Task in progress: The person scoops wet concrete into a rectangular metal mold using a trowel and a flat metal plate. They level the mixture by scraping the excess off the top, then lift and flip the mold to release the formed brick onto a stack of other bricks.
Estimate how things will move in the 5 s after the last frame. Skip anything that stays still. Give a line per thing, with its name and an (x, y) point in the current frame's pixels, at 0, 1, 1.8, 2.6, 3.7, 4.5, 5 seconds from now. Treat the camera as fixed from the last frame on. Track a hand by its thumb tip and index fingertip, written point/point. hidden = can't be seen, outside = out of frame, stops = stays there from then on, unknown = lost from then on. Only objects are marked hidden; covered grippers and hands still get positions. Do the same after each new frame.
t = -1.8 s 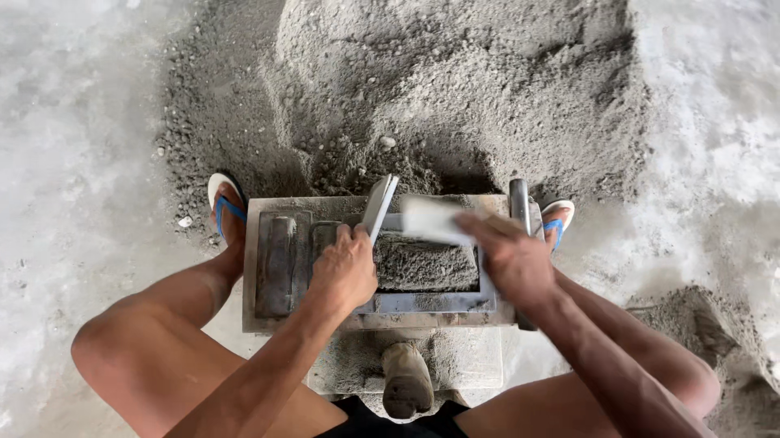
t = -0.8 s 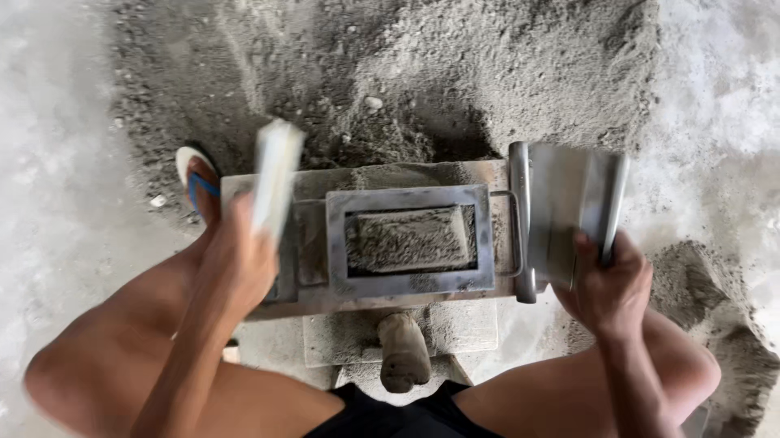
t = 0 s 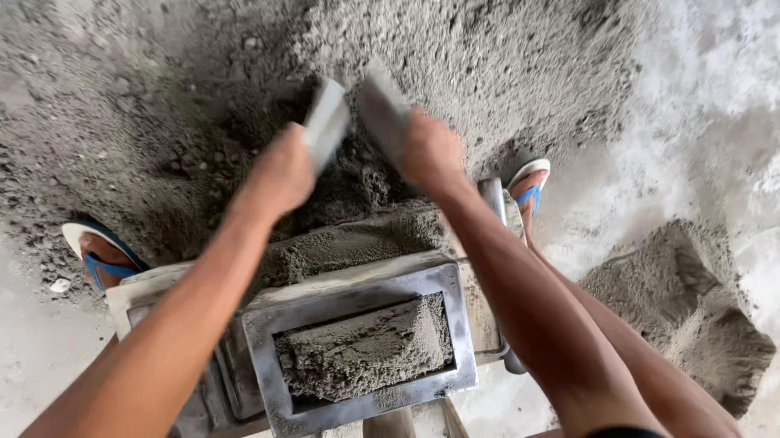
metal scraper plate with rolled edge: (322, 128) (324, 166) stops
metal scraper plate with rolled edge: (383, 112) (399, 147) stops
steel pipe: (501, 255) (502, 306) outside hidden (511, 271) hidden outside
wooden press block with handle: outside outside hidden outside (417, 418) (404, 410) (372, 415)
left hand: (308, 165)/(302, 148) (207, 374)/(228, 363) outside/(186, 428) outside outside/(440, 389) (452, 425)/(417, 355) outside/(303, 372)
right hand: (398, 163)/(409, 142) (503, 306)/(490, 314) outside outside (493, 258)/(519, 243) outside outside

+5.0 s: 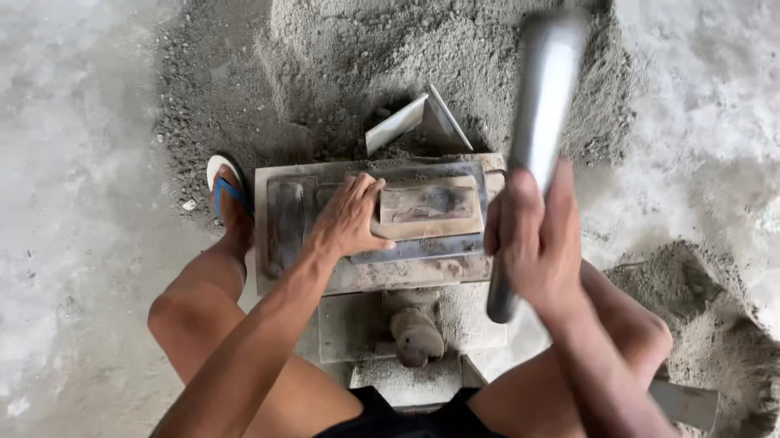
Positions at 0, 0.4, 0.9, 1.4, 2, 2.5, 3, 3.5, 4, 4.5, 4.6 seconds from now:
steel pipe: (530, 170) (530, 168) (503, 189) (448, 258) (509, 229) stops
wooden press block with handle: (423, 208) (423, 206) (420, 208) (416, 211) (426, 212) (411, 177) (184, 338) (250, 342) stops
left hand: (390, 252)/(384, 188) (395, 257)/(384, 193) (396, 252)/(384, 193) (398, 255)/(385, 196) (466, 229)/(450, 192) (410, 189)/(398, 169) (175, 351)/(159, 331) (200, 241)/(178, 221) (426, 220)/(435, 199) (519, 190)/(505, 156) (593, 191)/(586, 161)
right hand: (517, 197)/(494, 189) (520, 177)/(492, 207) (489, 209)/(470, 214) (452, 229)/(436, 266) (543, 234)/(536, 247) (444, 199)/(429, 161) (154, 354)/(143, 330) (190, 262)/(185, 239) (438, 203)/(440, 166) (607, 181)/(607, 174) (677, 236)/(680, 229)

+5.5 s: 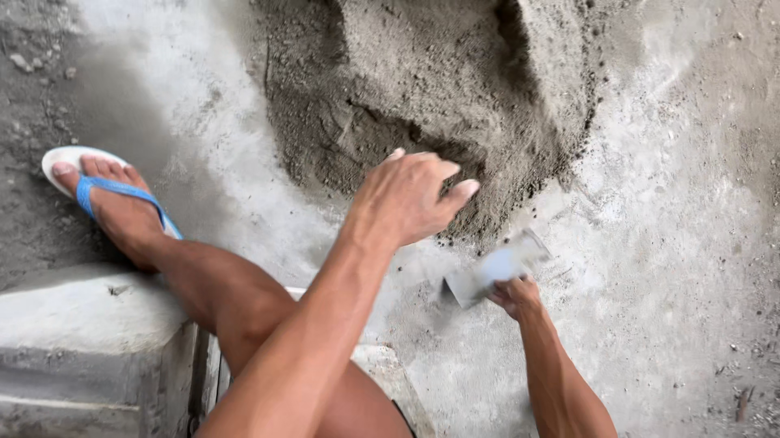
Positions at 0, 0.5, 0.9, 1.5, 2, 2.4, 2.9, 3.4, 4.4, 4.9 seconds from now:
thin flat metal plate: (496, 269) (448, 264) (461, 226) outside outside outside outside outside outside outside
left hand: (475, 187)/(457, 181) (475, 178)/(449, 169) (444, 181)/(421, 172) outside outside outside outside outside outside outside
right hand: (497, 275)/(508, 271) (446, 272)/(453, 271) (454, 244)/(469, 245) (172, 350)/(182, 346) outside outside outside outside outside outside

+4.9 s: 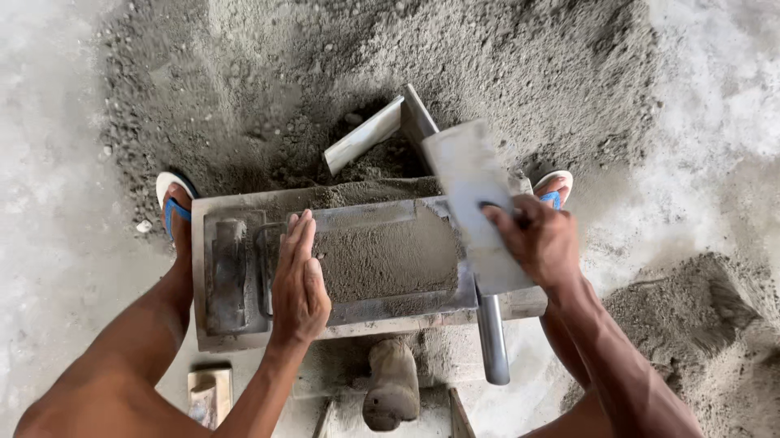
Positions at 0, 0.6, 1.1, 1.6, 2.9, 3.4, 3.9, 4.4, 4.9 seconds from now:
steel pipe: (489, 316) (489, 316) (489, 316) (489, 316) (489, 316) (489, 316) (489, 316) (500, 311) (513, 305)
thin flat metal plate: (480, 207) (453, 257) (400, 259) (682, 308) outside stops
dark metal lid with handle: (234, 271) (234, 271) (234, 271) (234, 271) (234, 271) (239, 266) (227, 253) (382, 263) (386, 249)
left hand: (313, 268)/(317, 228) (296, 277)/(299, 236) (267, 289)/(279, 238) (732, 348)/(737, 322) (486, 154)/(496, 148) (237, 267)/(194, 274) (232, 272)/(193, 267) (409, 304)/(389, 265) (419, 294)/(400, 249)
right hand: (487, 227)/(509, 228) (433, 279)/(457, 281) (395, 297)/(432, 268) (768, 398)/outside (525, 176)/(501, 158) (276, 310)/(267, 300) (529, 298)/(538, 287) (509, 299)/(501, 294) (518, 309)/(511, 293)

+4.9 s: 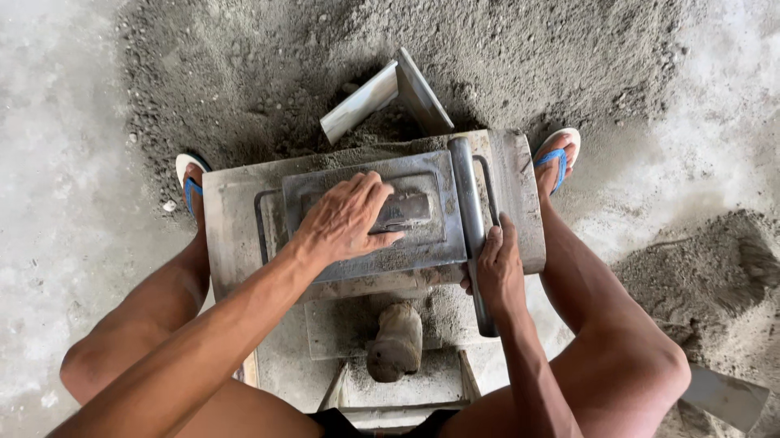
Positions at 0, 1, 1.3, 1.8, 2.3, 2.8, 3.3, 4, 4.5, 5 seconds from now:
steel pipe: (474, 236) (388, 212) (386, 268) (385, 247) (395, 267) (367, 259) (389, 270) (371, 289) (381, 279) (381, 290)
dark metal lid with handle: (381, 212) (358, 219) (361, 231) (358, 223) (359, 229) (355, 238) (359, 227) (356, 239) (356, 228) (361, 229)
left hand: (404, 245)/(386, 204) (347, 277)/(324, 207) (350, 276)/(323, 206) (346, 281)/(324, 209) (342, 282)/(320, 212) (339, 285)/(316, 216) (341, 284)/(319, 217) (338, 278)/(313, 216) (343, 277)/(316, 216) (344, 283)/(316, 217)
right hand: (501, 256)/(499, 244) (353, 247)/(359, 230) (330, 225)/(351, 256) (370, 268)/(350, 270) (360, 237)/(361, 256) (334, 244)/(352, 270) (365, 264)/(375, 286) (343, 285)/(366, 290) (358, 254)/(367, 293) (355, 280)/(372, 306)

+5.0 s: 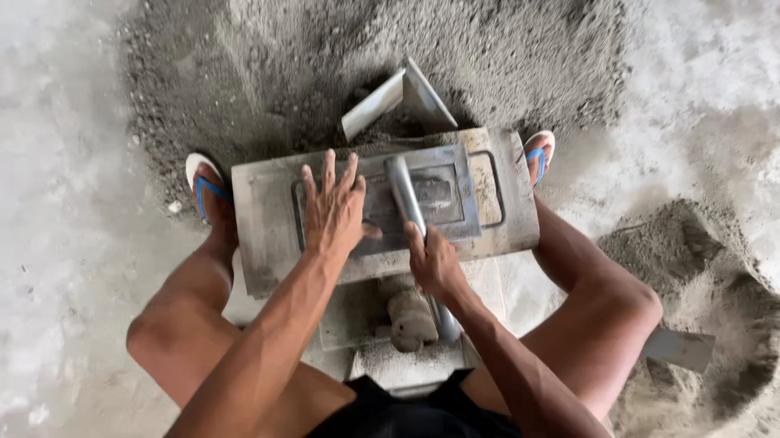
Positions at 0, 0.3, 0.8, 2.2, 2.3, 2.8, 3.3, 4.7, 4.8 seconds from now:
rectangular metal mold with handles: (400, 202) (400, 202) (403, 207) (440, 343) (437, 348) (422, 316) (414, 308) stops
steel pipe: (423, 248) (500, 229) (513, 183) stops
dark metal lid with handle: (400, 201) (399, 203) (403, 207) (440, 345) (437, 351) (440, 353) (440, 353) (255, 221) (263, 224)
left hand: (387, 246)/(361, 191) (326, 178)/(309, 171) (309, 177)/(310, 192) (341, 307)/(343, 332) (336, 313)/(340, 337) (344, 308)/(355, 319) (372, 306)/(373, 323) (267, 213)/(234, 217) (275, 214)/(245, 219)
right hand: (406, 236)/(415, 262) (491, 203)/(485, 237) (510, 187)/(523, 179) (521, 304)/(499, 314) (519, 302)/(499, 313) (503, 288)/(496, 304) (534, 311)/(521, 301) (311, 218)/(283, 201) (316, 203)/(291, 178)

